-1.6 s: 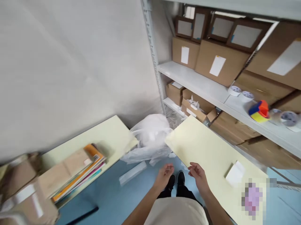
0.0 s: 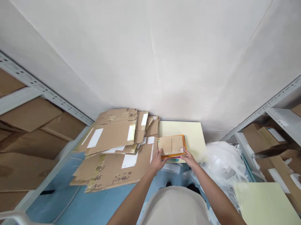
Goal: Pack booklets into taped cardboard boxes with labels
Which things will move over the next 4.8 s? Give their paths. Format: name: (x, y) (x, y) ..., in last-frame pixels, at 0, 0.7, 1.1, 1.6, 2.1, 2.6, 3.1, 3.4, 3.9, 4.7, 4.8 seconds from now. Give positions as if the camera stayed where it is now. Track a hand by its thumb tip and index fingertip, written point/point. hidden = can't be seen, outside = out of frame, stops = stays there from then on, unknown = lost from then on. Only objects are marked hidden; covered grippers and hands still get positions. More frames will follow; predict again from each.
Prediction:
tan booklet with colorful cover emblem: (171, 145) (176, 157) (193, 167) (255, 213) outside outside outside outside outside outside outside
left hand: (167, 157)/(163, 149) (166, 159)/(163, 156) (182, 159)/(181, 154) (244, 186)/(238, 175) outside outside outside outside outside outside outside
right hand: (180, 156)/(182, 151) (187, 158)/(187, 159) (209, 167)/(208, 162) outside/(266, 215) outside outside outside outside outside outside outside

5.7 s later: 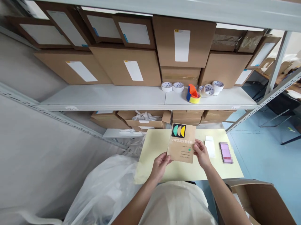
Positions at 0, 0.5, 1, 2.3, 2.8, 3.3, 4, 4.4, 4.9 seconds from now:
tan booklet with colorful cover emblem: (182, 143) (184, 142) (172, 143) (153, 143) (152, 139) stops
orange and blue tape dispenser: (193, 94) (193, 94) (193, 94) (193, 94) (193, 94) (193, 94) (193, 94) (191, 94) (196, 124)
left hand: (171, 155)/(173, 153) (174, 155)/(175, 154) (163, 158)/(160, 153) (148, 158)/(147, 154) (148, 154)/(147, 149) (147, 154)/(145, 149) (181, 115)/(181, 109) unknown
right hand: (193, 145)/(193, 142) (195, 140)/(195, 137) (180, 149)/(181, 138) (158, 155)/(163, 149) (158, 151)/(162, 144) (158, 154)/(165, 145) (196, 105)/(200, 102) (194, 95)/(196, 92) (201, 135)/(204, 128)

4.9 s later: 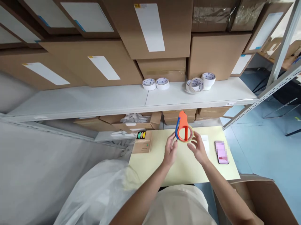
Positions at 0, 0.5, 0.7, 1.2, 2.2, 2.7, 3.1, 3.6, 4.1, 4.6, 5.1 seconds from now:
orange and blue tape dispenser: (183, 128) (189, 153) (189, 153) (192, 153) stops
white foam wrapping sheet: hidden hidden hidden hidden hidden hidden hidden (105, 192) (103, 200) outside outside
left hand: (175, 141)/(175, 133) (185, 159)/(184, 157) (187, 159)/(185, 158) (186, 170)/(184, 167) outside outside (95, 216)/(94, 208) (83, 212)/(80, 198) (78, 220)/(76, 205) outside outside
right hand: (188, 142)/(192, 132) (192, 165)/(194, 156) (192, 165)/(195, 156) (194, 168)/(199, 159) outside outside (106, 201)/(98, 195) (101, 198)/(107, 184) (96, 198)/(96, 193) outside/(55, 223) outside/(103, 210)

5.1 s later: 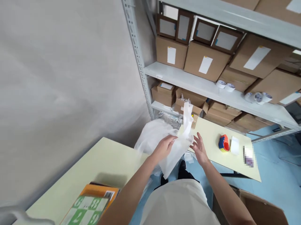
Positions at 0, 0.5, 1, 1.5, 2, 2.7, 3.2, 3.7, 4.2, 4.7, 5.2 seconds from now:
tan booklet with colorful cover emblem: (194, 120) (194, 120) (194, 120) (194, 120) (194, 120) (194, 120) (194, 120) (190, 119) (195, 117) (208, 141) (208, 146)
white foam wrapping sheet: (179, 145) (202, 137) (215, 133) (206, 134) (196, 140) (193, 142) stops
left hand: (173, 140)/(178, 140) (201, 133)/(204, 132) (210, 128)/(211, 125) (200, 129)/(202, 118) (197, 142)/(195, 135) (193, 148)/(191, 134) (193, 141)/(189, 130) unknown
right hand: (193, 143)/(197, 132) (221, 139)/(219, 135) (229, 138)/(229, 137) (222, 144)/(222, 146) (215, 151)/(216, 149) (208, 153)/(208, 146) (208, 145)/(207, 140) (192, 126)/(192, 124) (199, 121)/(199, 123) (213, 146)/(214, 148) (214, 153)/(214, 152)

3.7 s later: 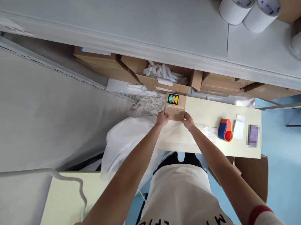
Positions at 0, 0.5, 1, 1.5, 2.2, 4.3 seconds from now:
tan booklet with colorful cover emblem: (175, 107) (181, 107) (205, 138) (206, 139) (206, 139) (196, 137)
white foam wrapping sheet: (181, 137) (181, 137) (181, 137) (181, 137) (181, 137) (189, 134)
right hand: (180, 119)/(180, 114) (189, 115)/(189, 115) (210, 143)/(211, 143) (211, 145)/(211, 143) (210, 142)/(210, 137) (192, 145)/(191, 137)

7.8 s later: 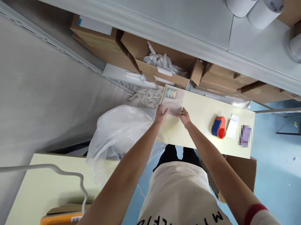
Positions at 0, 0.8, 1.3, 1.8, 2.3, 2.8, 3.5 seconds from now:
left hand: (168, 108)/(162, 104) (174, 141)/(171, 136) (170, 182)/(166, 175) outside outside outside outside
right hand: (176, 114)/(179, 108) (196, 147)/(195, 140) (182, 156)/(181, 150) outside/(137, 223) outside outside outside

